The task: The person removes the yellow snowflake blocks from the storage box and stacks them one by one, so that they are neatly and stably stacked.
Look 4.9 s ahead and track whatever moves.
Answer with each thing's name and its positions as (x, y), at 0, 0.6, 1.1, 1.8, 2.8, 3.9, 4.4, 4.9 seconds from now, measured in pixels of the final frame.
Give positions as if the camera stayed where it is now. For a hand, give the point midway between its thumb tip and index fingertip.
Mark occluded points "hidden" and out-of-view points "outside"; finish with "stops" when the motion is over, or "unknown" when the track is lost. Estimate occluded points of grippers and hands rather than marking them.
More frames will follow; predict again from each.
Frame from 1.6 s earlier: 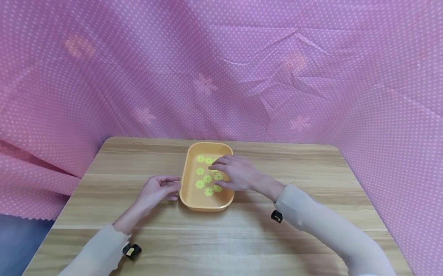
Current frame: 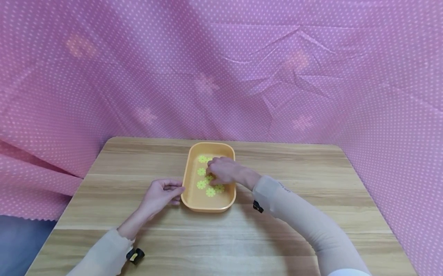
yellow snowflake block: (209, 179) (209, 179) (208, 180) (214, 173) (247, 172) (258, 181) stops
right hand: (206, 181) (207, 182) (207, 182) (212, 176) (245, 174) (254, 182) (255, 182) (251, 178)

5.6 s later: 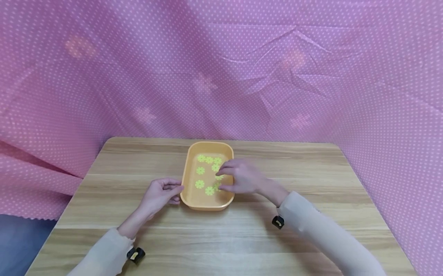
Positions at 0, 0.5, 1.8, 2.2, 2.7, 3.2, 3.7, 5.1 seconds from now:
yellow snowflake block: (210, 191) (210, 191) (207, 191) (206, 191) (204, 191) (204, 188) (202, 185) (227, 174)
right hand: (215, 182) (208, 186) (204, 191) (204, 192) (203, 190) (201, 186) (201, 182) (226, 171)

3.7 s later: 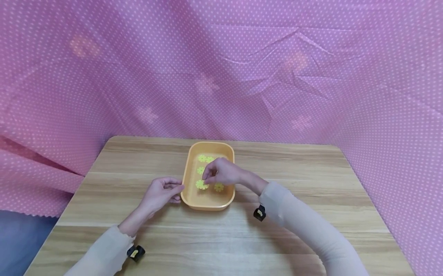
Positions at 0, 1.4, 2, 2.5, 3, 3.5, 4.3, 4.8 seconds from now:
yellow snowflake block: (203, 185) (228, 174) (246, 171) (256, 172) (257, 176) stops
right hand: (201, 182) (227, 172) (246, 168) (256, 170) (257, 174) stops

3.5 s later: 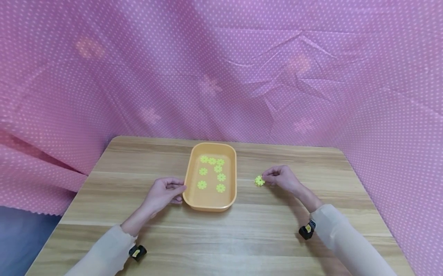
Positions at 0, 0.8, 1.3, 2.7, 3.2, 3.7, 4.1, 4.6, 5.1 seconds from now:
right hand: (259, 177) (257, 177) (257, 178) (254, 166) (235, 166) (217, 169) (207, 172) (201, 175) (198, 180)

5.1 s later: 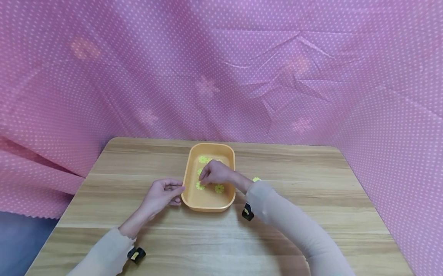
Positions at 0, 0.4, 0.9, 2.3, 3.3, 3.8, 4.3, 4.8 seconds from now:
yellow snowflake block: (200, 186) (200, 186) (199, 188) (200, 186) (216, 172) (231, 169) (246, 168) (255, 175)
right hand: (197, 183) (198, 184) (197, 189) (199, 185) (217, 172) (231, 167) (247, 167) (255, 173)

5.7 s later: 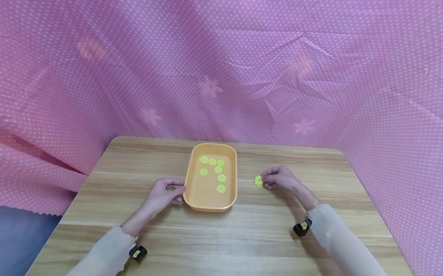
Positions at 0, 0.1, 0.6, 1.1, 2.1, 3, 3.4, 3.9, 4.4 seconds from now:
right hand: (258, 178) (258, 179) (259, 179) (258, 181) (259, 179) (253, 172) (241, 168) (220, 166) (212, 172)

